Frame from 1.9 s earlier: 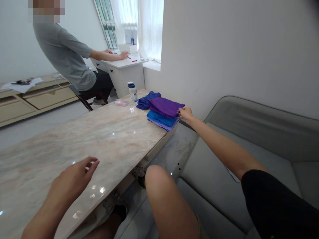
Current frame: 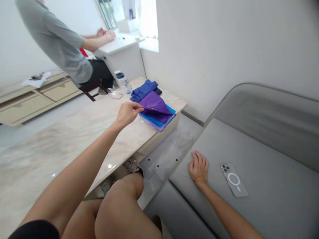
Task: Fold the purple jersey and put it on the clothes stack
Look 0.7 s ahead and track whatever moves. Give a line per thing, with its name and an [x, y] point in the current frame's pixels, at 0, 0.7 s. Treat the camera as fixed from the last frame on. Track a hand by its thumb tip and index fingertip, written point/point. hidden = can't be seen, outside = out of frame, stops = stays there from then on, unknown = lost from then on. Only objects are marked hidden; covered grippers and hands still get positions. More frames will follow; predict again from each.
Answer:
purple jersey: [155, 106] outside
left hand: [142, 109]/[144, 111] outside
right hand: [193, 162]/[192, 151] [177, 163]/[176, 157]

